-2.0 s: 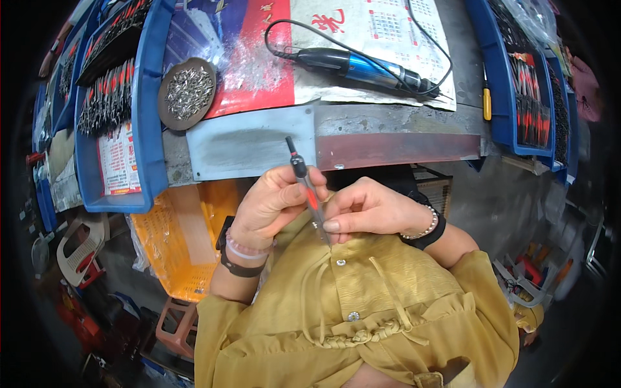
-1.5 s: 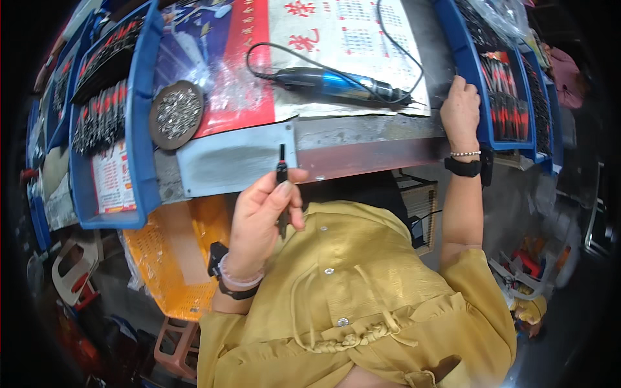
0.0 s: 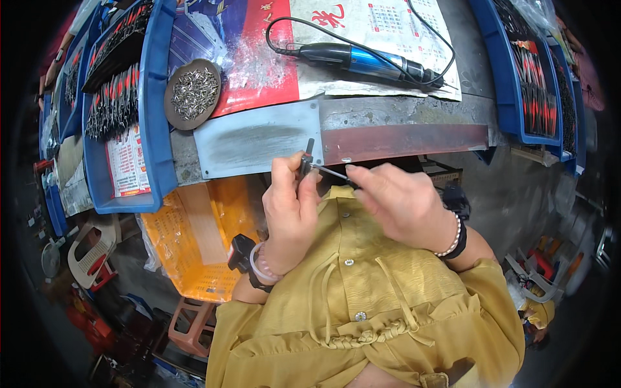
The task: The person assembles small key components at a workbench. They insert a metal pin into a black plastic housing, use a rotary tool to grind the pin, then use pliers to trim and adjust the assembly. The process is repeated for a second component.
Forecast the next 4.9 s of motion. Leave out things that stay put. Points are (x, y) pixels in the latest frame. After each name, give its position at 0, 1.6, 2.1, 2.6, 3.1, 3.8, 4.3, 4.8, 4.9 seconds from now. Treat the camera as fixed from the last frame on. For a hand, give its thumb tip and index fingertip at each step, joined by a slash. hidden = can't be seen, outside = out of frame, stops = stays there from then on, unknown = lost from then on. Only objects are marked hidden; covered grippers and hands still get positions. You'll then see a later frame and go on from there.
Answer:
black and red drawing compass: (305, 169) (291, 168) (292, 166) (292, 164) (291, 163) (298, 155) (291, 154) (296, 148) (297, 147)
yellow-handled screwdriver: (353, 181) (346, 180) (345, 179) (334, 174) (335, 176) (329, 167) (330, 168) (329, 166) (333, 170)
left hand: (311, 174)/(304, 160) (295, 168)/(291, 162) (296, 170)/(291, 160) (298, 168)/(292, 158) (298, 168)/(292, 158) (303, 162)/(295, 152) (297, 160)/(291, 154) (302, 154)/(294, 148) (303, 153)/(294, 146)
right hand: (361, 197)/(356, 169) (340, 183)/(339, 169) (338, 170)/(335, 168) (341, 183)/(340, 165) (335, 189)/(337, 170) (337, 180)/(337, 161) (339, 185)/(346, 170) (343, 181)/(342, 162) (346, 184)/(342, 165)

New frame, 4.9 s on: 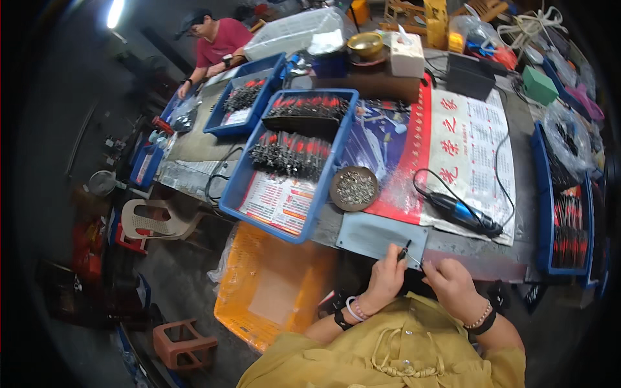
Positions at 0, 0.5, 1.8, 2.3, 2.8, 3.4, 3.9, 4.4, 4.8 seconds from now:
black and red drawing compass: (402, 253) (398, 254) (393, 252) (399, 205) (407, 205) stops
yellow-handled screwdriver: (425, 269) (424, 271) hidden (531, 215) stops
blue and black electric screwdriver: (464, 214) (464, 214) (464, 214) (464, 214) (479, 195) (476, 212) (475, 220) stops
left hand: (404, 259)/(401, 252) (401, 259)/(399, 253) (397, 257)/(393, 249) (405, 199)/(401, 189) (439, 229)/(439, 216) (460, 271)/(466, 273) (457, 283)/(462, 282) stops
right hand: (427, 282)/(430, 268) (428, 288)/(421, 274) (451, 269)/(450, 256) (476, 241)/(475, 229) (468, 207)/(473, 184) (473, 208)/(459, 194) (473, 220)/(458, 202) stops

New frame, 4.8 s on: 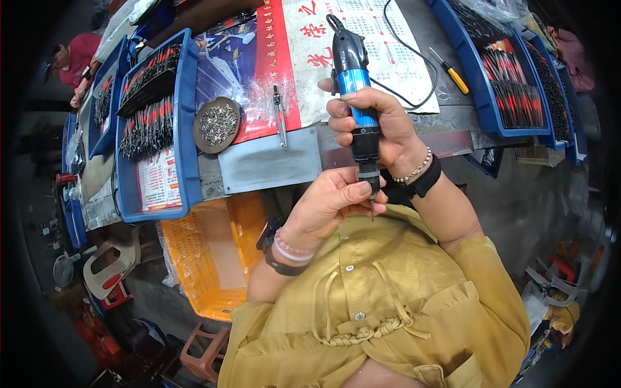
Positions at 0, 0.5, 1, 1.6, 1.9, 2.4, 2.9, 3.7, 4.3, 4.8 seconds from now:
black and red drawing compass: (279, 116) (279, 116) (279, 116) (270, 86) (232, 65) hidden hidden hidden (218, 81) (218, 81)
black and red drawing compass: hidden hidden hidden hidden hidden hidden hidden outside (349, 185) (350, 184)
blue and black electric screwdriver: (357, 97) (364, 91) (376, 88) (442, 92) (440, 92) (457, 98) (450, 112) (443, 121) (440, 149) (392, 189)
left hand: (368, 184)/(380, 180) (375, 178)/(378, 178) (367, 181)/(377, 175) (277, 89)/(261, 83) (238, 67)/(225, 65) (247, 30)/(247, 23) (251, 27)/(246, 20) (260, 0)/outside (351, 189)/(360, 190) (355, 185)/(366, 186)
right hand: (351, 97)/(323, 84) (355, 96)/(333, 82) (372, 99)/(345, 78) (440, 106)/(410, 69) (437, 105)/(410, 70) (450, 114)/(431, 78) (438, 128)/(421, 91) (425, 141)/(410, 99) (420, 165)/(432, 99) (364, 227)/(383, 160)

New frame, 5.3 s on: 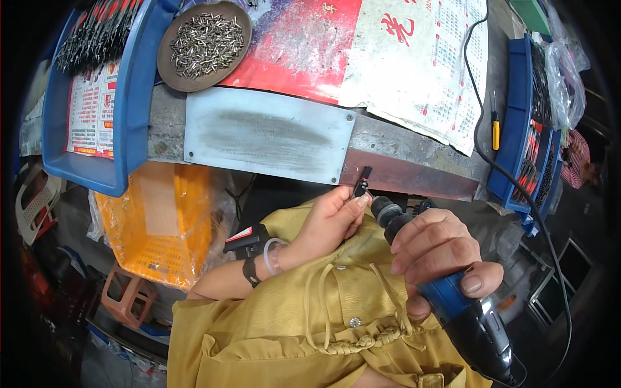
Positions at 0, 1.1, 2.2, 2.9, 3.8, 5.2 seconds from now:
black and red drawing compass: (359, 192) (362, 200) (358, 195) (359, 198) (345, 199) (346, 172)
blue and black electric screwdriver: (446, 289) (443, 279) (458, 269) (455, 268) (418, 87) (425, 91)
left hand: (364, 197)/(371, 205) (365, 207)/(370, 211) (364, 203)/(371, 208) (365, 205)/(371, 210) (346, 205)/(359, 196) (341, 187)/(343, 173)
right hand: (395, 310)/(465, 285) (382, 298)/(446, 266) (419, 303)/(482, 256) (413, 289)/(461, 249) (391, 96)/(420, 74) (321, 216)/(325, 219)

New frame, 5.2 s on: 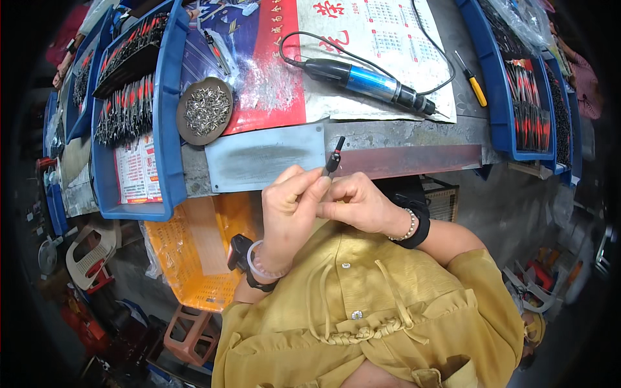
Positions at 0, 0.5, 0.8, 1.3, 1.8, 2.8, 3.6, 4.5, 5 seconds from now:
black and red drawing compass: (328, 172) (328, 182) (331, 182) (329, 194) (328, 199) (308, 193) (299, 185) (298, 186) (293, 184)
yellow-handled screwdriver: (473, 81) (473, 81) (473, 81) (473, 81) (473, 81) (470, 79) (359, 198) (345, 200) (321, 193)
left hand: (324, 184)/(324, 173) (322, 193)/(324, 187) (326, 187)/(327, 181) (322, 197)/(323, 194) (320, 204)/(322, 199) (292, 185)/(313, 179) (306, 187)/(318, 179) (304, 186)/(299, 175) (302, 185)/(295, 176)
right hand: (318, 212)/(327, 216) (319, 222)/(336, 226) (319, 211)/(327, 223) (321, 223)/(331, 231) (323, 231)/(337, 238) (466, 105)/(466, 94) (367, 215)/(352, 188) (348, 211)/(343, 189) (344, 213)/(324, 190)

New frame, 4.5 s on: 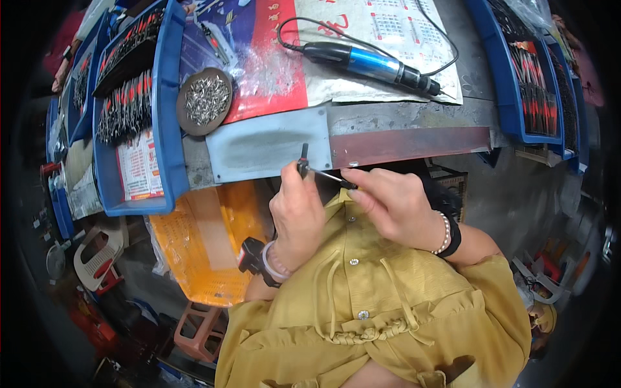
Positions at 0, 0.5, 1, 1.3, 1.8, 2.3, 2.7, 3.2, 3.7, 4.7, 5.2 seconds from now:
black and red drawing compass: (302, 172) (297, 170) (300, 167) (289, 165) (286, 172) (286, 172) (284, 173) (287, 174) (290, 181) (305, 176) (307, 176)
yellow-handled screwdriver: (351, 185) (329, 178) (355, 178) (333, 175) (343, 179) (330, 180) (330, 181) (332, 182) (352, 195) (365, 191) (334, 177)
left hand: (308, 172)/(302, 161) (306, 171)/(299, 162) (310, 168)/(305, 157) (295, 167)/(306, 162) (294, 173)/(299, 169) (295, 174)/(302, 172) (293, 175)/(301, 173) (296, 176)/(302, 174) (301, 178)/(299, 174) (315, 176)/(311, 175) (317, 175)/(313, 172)
right hand: (355, 196)/(348, 172) (351, 198)/(328, 174) (348, 190)/(337, 168) (356, 193)/(337, 170) (355, 176)/(337, 166) (354, 200)/(335, 178) (354, 198)/(337, 176) (358, 202)/(341, 180) (349, 198)/(341, 181) (358, 202)/(330, 181) (340, 186)/(323, 167)

